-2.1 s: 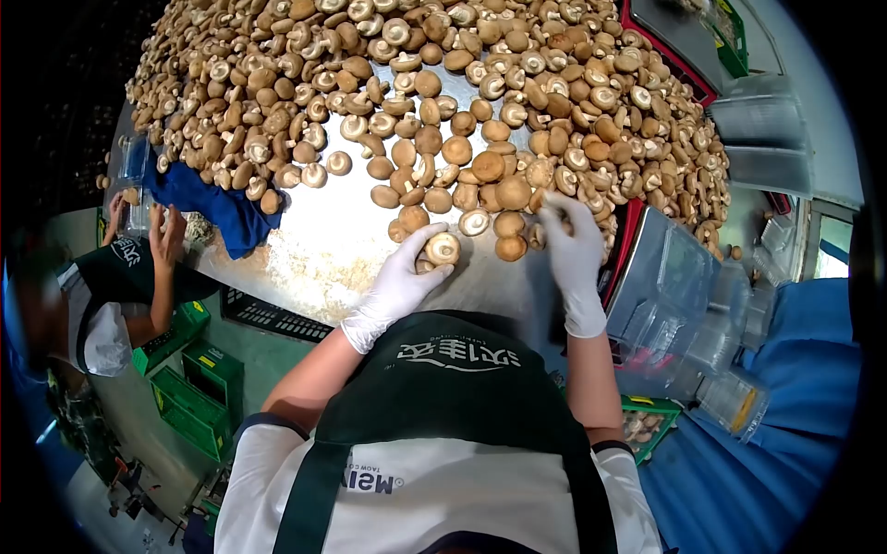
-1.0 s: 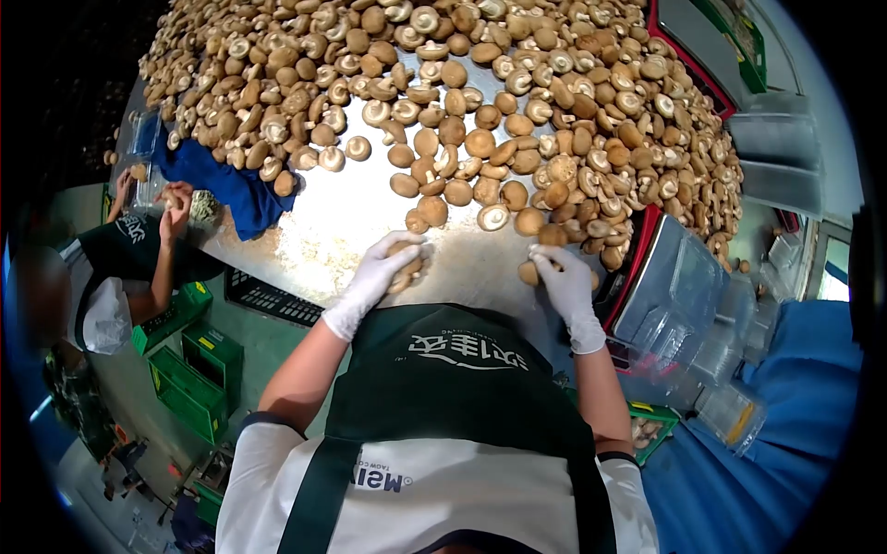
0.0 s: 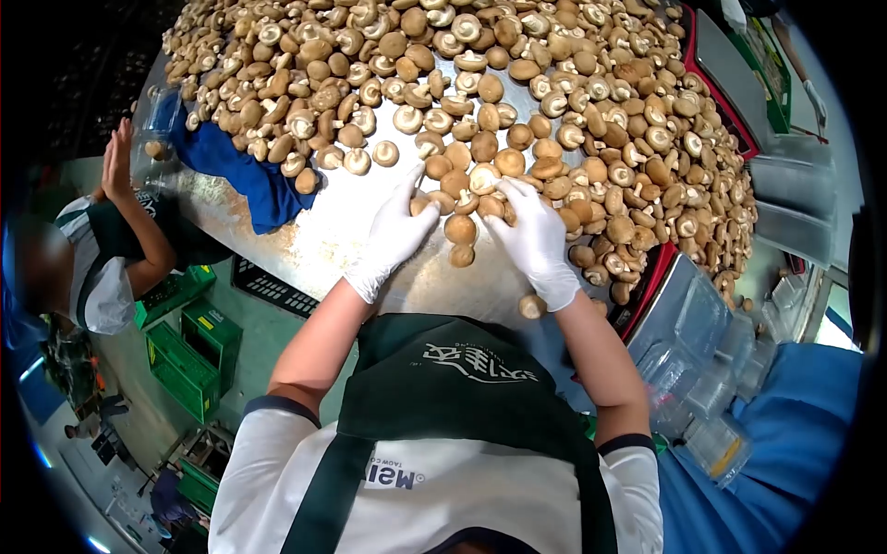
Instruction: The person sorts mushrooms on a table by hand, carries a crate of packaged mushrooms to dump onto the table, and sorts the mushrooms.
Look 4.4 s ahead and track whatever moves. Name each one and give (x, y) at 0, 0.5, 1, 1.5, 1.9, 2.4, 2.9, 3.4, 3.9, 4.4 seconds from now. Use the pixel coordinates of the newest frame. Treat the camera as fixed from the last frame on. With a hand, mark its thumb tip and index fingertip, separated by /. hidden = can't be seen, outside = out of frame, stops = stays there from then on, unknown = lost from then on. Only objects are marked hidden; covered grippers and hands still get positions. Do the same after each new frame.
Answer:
handful of brown mushrooms: (421, 208) (427, 249) (470, 268) (492, 277) (486, 280) (369, 318) (357, 301) (335, 292) hidden hidden
small bunch of brown mushrooms: hidden hidden hidden hidden hidden hidden hidden hidden (690, 401) (687, 368)
left hand: (435, 207)/(421, 169) (445, 246)/(436, 210) (482, 261)/(485, 227) (504, 251)/(512, 229) (496, 259)/(505, 230) (365, 325)/(368, 313) (370, 297)/(375, 284) (337, 273)/(341, 230) (554, 335)/(576, 268) (512, 287)/(523, 236)
right hand: (495, 215)/(501, 188) (544, 255)/(548, 246) (638, 227)/(643, 213) (570, 240)/(599, 208) (552, 251)/(578, 216) (469, 326)/(469, 284) (613, 231)/(633, 216) (403, 336)/(397, 274) (691, 405)/(709, 379) (732, 370)/(747, 357)

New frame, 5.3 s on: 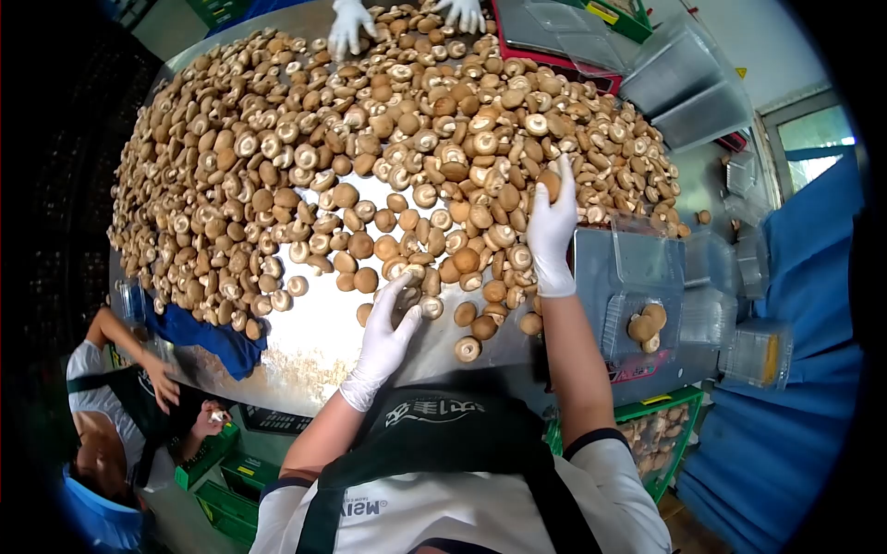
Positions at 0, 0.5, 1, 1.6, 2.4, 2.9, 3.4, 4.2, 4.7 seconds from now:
handful of shiitake mushrooms: (407, 295) (377, 316) (333, 325) (377, 306) (324, 306) (328, 297) (335, 307) (321, 365) (268, 429)
left hand: (419, 310)/(410, 276) (372, 313)/(375, 302) (332, 325)/(332, 313) (389, 308)/(379, 280) (300, 288)/(318, 272) (314, 285)/(325, 267) (330, 320)/(320, 291) (319, 378)/(314, 356) (268, 429)/(257, 428)
right hand: (544, 185)/(564, 156) (394, 304)/(387, 299) (430, 238)/(423, 227) (390, 180)/(390, 170) (293, 250)/(291, 246) (357, 243)/(330, 231) (369, 323)/(353, 289) (390, 295)/(373, 266) (339, 307)/(319, 274)

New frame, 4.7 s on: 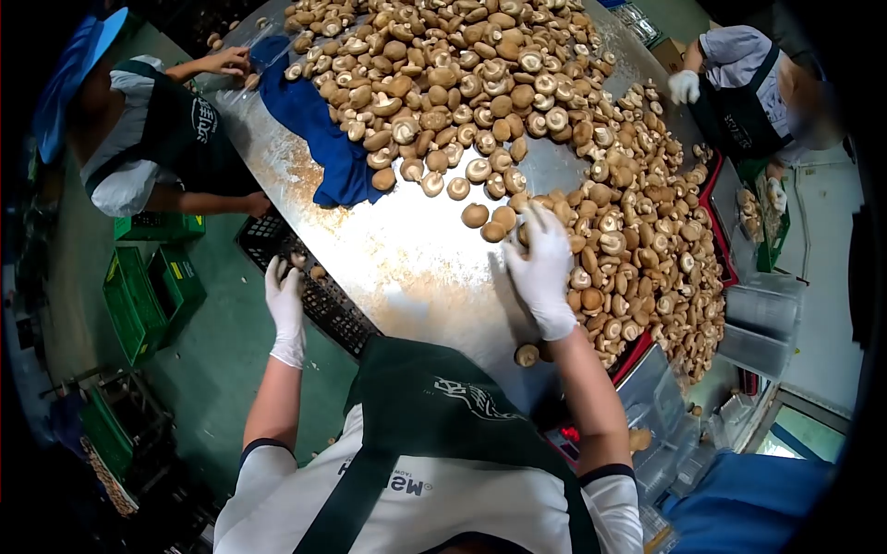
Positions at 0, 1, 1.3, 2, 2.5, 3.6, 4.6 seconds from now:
bunch of large brown mushrooms: hidden (486, 197) (475, 218) (383, 229) (462, 224) (466, 232) (383, 244)
left hand: (292, 269)/(276, 256) (492, 211)/(490, 186) (488, 231)/(484, 192) (402, 231)/(394, 208) (453, 194)/(478, 210) (444, 193)/(490, 211) (369, 218)/(397, 221)
right hand: (509, 244)/(526, 208) (508, 189)/(513, 166) (490, 224)/(492, 193) (487, 198)/(488, 182) (529, 164)/(531, 143) (512, 246)/(517, 213) (406, 141)/(396, 106)

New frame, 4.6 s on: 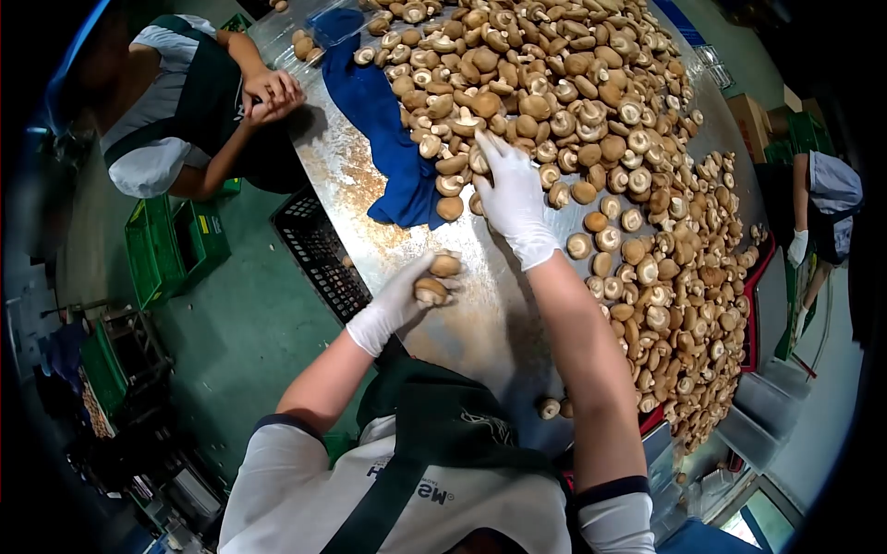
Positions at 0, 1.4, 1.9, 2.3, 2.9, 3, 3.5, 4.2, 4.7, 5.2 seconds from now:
bunch of large brown mushrooms: (437, 280) (344, 326) (487, 278) (513, 260) (554, 254) (558, 255) (525, 255) (300, 275) (352, 258) (449, 270)
brown mushroom with white stem: hidden hidden (597, 178) (597, 176) (607, 233) (604, 237) hidden hidden hidden hidden
left hand: (428, 250)/(456, 257) (331, 293)/(339, 290) (497, 237)/(512, 233) (520, 230)/(535, 229) (564, 268)/(566, 224) (571, 272)/(570, 221) (501, 209)/(549, 241) (293, 256)/(302, 246) (325, 225)/(366, 226) (426, 225)/(478, 247)
right hand: (486, 176)/(483, 134) (493, 255)/(486, 236) (584, 181)/(596, 178) (581, 180)/(596, 167) (628, 235)/(615, 208) (626, 239)/(610, 214) (613, 159)/(624, 136) (641, 229)/(628, 218) (538, 215)/(531, 198) (659, 196)/(671, 184)

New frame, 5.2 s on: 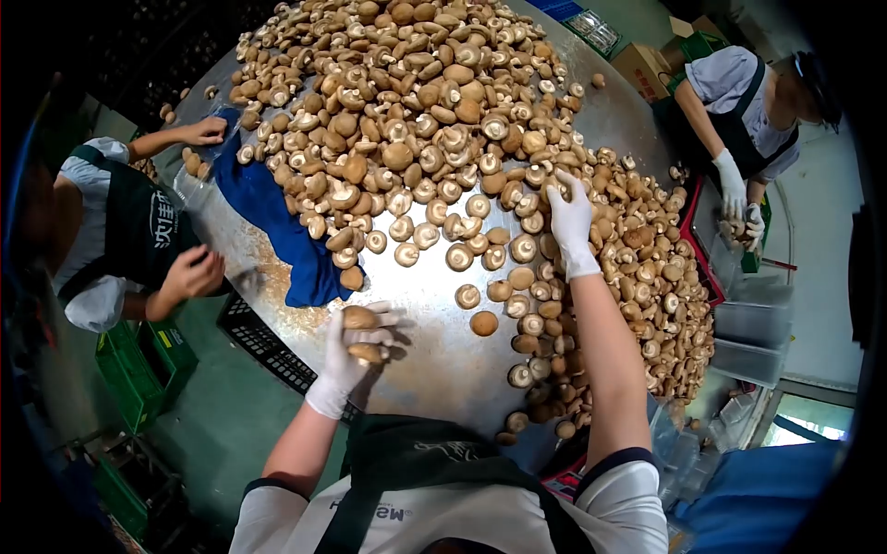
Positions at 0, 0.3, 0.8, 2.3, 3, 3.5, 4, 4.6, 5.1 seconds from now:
bunch of large brown mushrooms: (363, 335) (449, 309) (452, 328) (425, 334) (442, 405) (446, 393) (402, 384) (421, 405) (624, 479)
left hand: (329, 303)/(384, 305) (426, 276)/(473, 282) (416, 298)/(477, 308) (396, 293)/(447, 298) (475, 453)/(504, 433) (440, 385)/(461, 375) (396, 377)/(415, 366) (428, 408)/(434, 391) (635, 507)/(654, 481)
right hand: (548, 189)/(557, 172) (496, 296)/(497, 258) (489, 360)/(529, 319) (483, 215)/(493, 195) (525, 141)/(533, 130) (497, 190)/(507, 160) (536, 228)/(530, 202) (465, 419)/(459, 409) (637, 495)/(656, 475)

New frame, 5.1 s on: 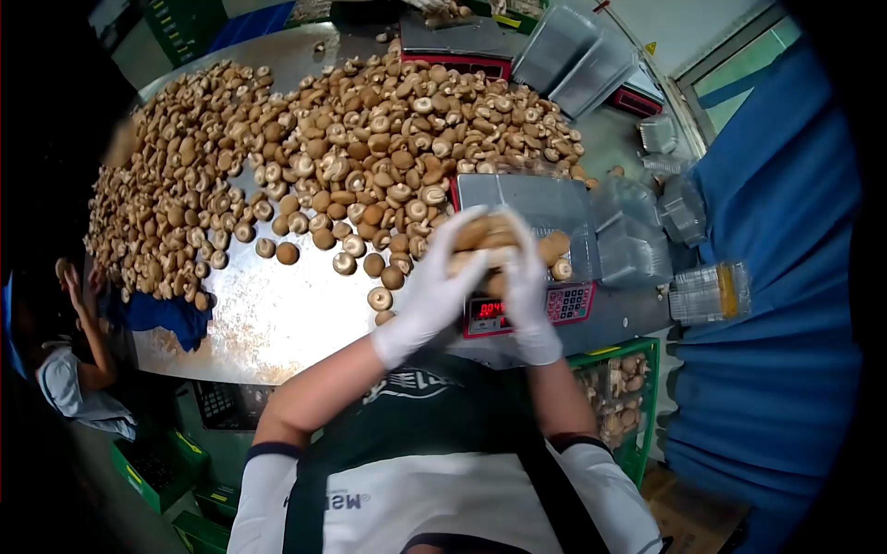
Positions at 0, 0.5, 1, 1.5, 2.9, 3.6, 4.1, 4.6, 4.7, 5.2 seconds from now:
bunch of large brown mushrooms: (482, 249) (550, 244) (539, 255) (539, 255) (539, 255) (539, 255) (539, 255) (539, 255) (539, 255) hidden
handful of brown mushrooms: hidden hidden hidden (316, 244) (288, 250) (277, 270) (274, 265) (309, 238) (353, 227) (567, 239)
large brown mushroom: hidden hidden hidden hidden hidden (308, 152) (270, 188) (324, 228) (369, 227) hidden
left hand: (488, 256)/(479, 215) (550, 264)/(549, 223) (352, 296)/(340, 273) (302, 227)/(322, 218) (263, 241)/(291, 229) (262, 257)/(286, 248) (254, 251)/(281, 240) (292, 234)/(316, 222) (321, 214)/(345, 199) (573, 251)/(580, 217)
right hand: (500, 248)/(504, 213) (563, 239)/(566, 214) (381, 175)/(379, 160) (328, 200)/(326, 187) (276, 197)/(273, 189) (308, 152)/(303, 136) (276, 177)/(274, 179) (328, 233)/(332, 215) (364, 238)/(370, 205) (585, 255)/(603, 230)

